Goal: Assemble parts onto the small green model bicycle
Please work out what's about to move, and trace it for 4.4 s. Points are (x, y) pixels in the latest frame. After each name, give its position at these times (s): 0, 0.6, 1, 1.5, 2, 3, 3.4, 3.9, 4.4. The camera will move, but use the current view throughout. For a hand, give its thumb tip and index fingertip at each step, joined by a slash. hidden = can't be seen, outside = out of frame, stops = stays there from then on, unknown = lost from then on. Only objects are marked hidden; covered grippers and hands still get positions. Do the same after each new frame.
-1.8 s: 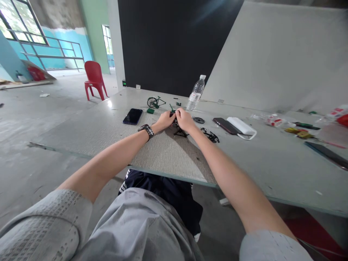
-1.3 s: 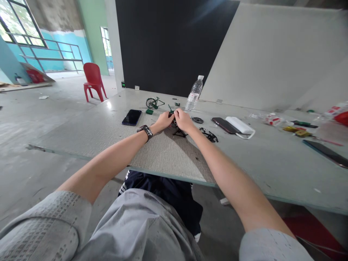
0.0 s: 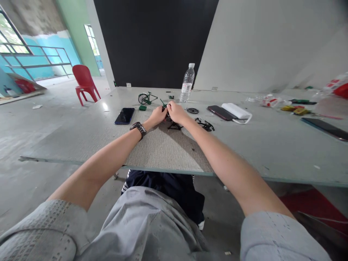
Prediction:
left hand: (167, 108)/(166, 113) (167, 108)/(166, 113) (167, 108)/(166, 113) (167, 108)/(165, 114) (167, 108)/(166, 113) (164, 103)/(166, 107) (167, 104)/(165, 108) (170, 106)/(166, 112) (162, 100)/(165, 109)
right hand: (167, 105)/(166, 108) (167, 105)/(166, 108) (167, 105)/(166, 108) (167, 105)/(166, 109) (167, 106)/(167, 109) (165, 103)/(166, 106) (167, 103)/(171, 104) (169, 99)/(172, 101) (160, 114)/(164, 97)

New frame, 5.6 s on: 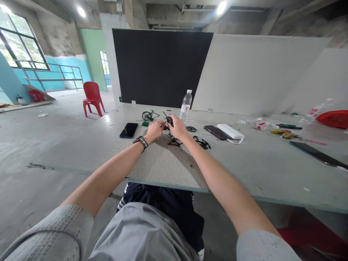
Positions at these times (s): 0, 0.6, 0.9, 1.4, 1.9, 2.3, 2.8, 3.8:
green model bicycle frame with rear wheel: (150, 116) (150, 116) (150, 116) (150, 116) (159, 112) (149, 124) (153, 129) (153, 132)
green front fork with wheel: (169, 121) (167, 129) (167, 128) (166, 128) (166, 127) (171, 118) (167, 122) (166, 121)
left hand: (165, 122)/(166, 126) (169, 133)/(165, 131) (165, 130)/(163, 129) (156, 118)/(156, 110) (157, 109)/(158, 110) (151, 116)/(151, 118) (156, 120)/(156, 125) (156, 122)/(158, 122)
right hand: (169, 124)/(166, 117) (170, 131)/(168, 127) (170, 131)/(169, 127) (170, 132)/(169, 128) (169, 130)/(169, 128) (167, 121)/(168, 125) (165, 120)/(165, 121) (163, 120)/(164, 121)

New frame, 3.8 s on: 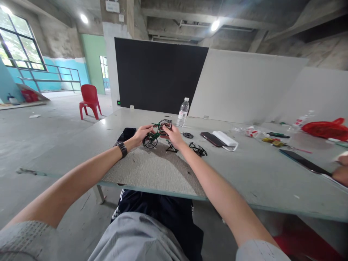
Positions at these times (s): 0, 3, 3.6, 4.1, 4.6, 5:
green model bicycle frame with rear wheel: (152, 138) (165, 138) (162, 137) (163, 134) (160, 136) (163, 142)
green front fork with wheel: (164, 127) (172, 128) (172, 128) (173, 127) (169, 127) (176, 133)
right hand: (161, 126)/(162, 127) (166, 130)/(168, 131) (165, 130)/(167, 131) (166, 128)/(169, 128) (164, 127)/(168, 127) (168, 132)/(170, 133)

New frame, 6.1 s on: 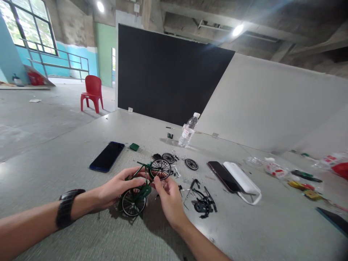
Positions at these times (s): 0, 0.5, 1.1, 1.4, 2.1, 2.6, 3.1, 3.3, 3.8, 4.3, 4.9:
green model bicycle frame with rear wheel: (138, 192) (133, 187) (126, 191) (127, 195) (118, 184) (114, 185) (114, 184) (114, 184) (115, 185) (116, 180) (113, 183)
green front fork with wheel: (159, 169) (158, 171) (156, 176) (157, 177) (149, 171) (136, 179) (137, 180) (137, 180) (138, 178) (140, 171) (141, 177)
left hand: (147, 180)/(151, 172) (146, 170)/(147, 176) (142, 183)/(145, 180) (140, 185)/(146, 175) (135, 174)/(139, 171) (126, 181)/(127, 180) (127, 180)/(140, 175) (127, 180)/(139, 175) (128, 182)/(139, 175) (133, 171)/(138, 164) (130, 173)/(143, 167)
right hand: (154, 174)/(149, 173) (152, 179)/(151, 171) (151, 180)/(156, 166) (152, 180)/(157, 166) (147, 185)/(158, 162) (141, 195)/(139, 170) (143, 194)/(142, 168) (143, 194)/(142, 168) (171, 181)/(173, 167) (169, 186)/(171, 172) (170, 185)/(171, 173)

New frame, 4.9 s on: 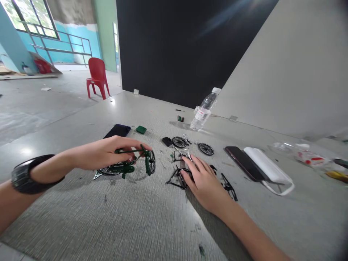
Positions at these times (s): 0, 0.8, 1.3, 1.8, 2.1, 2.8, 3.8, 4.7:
green model bicycle frame with rear wheel: (119, 167) (134, 174) (141, 197) (139, 196) (139, 195) (136, 191) (128, 167) (126, 167)
green front fork with wheel: (150, 162) (169, 164) (178, 173) (176, 175) (176, 175) (174, 175) (149, 159) (145, 159)
left hand: (137, 157)/(151, 150) (147, 161)/(162, 154) (160, 166)/(169, 169) (158, 166)/(169, 163) (158, 165)/(169, 164) (157, 168)/(167, 168) (141, 159)/(151, 158) (140, 155)/(150, 156)
right hand: (182, 171)/(182, 158) (180, 173)/(178, 155) (175, 175)/(177, 168) (173, 176)/(174, 169) (173, 177)/(174, 159) (173, 180)/(174, 161) (193, 158)/(194, 153) (189, 133)/(184, 135)

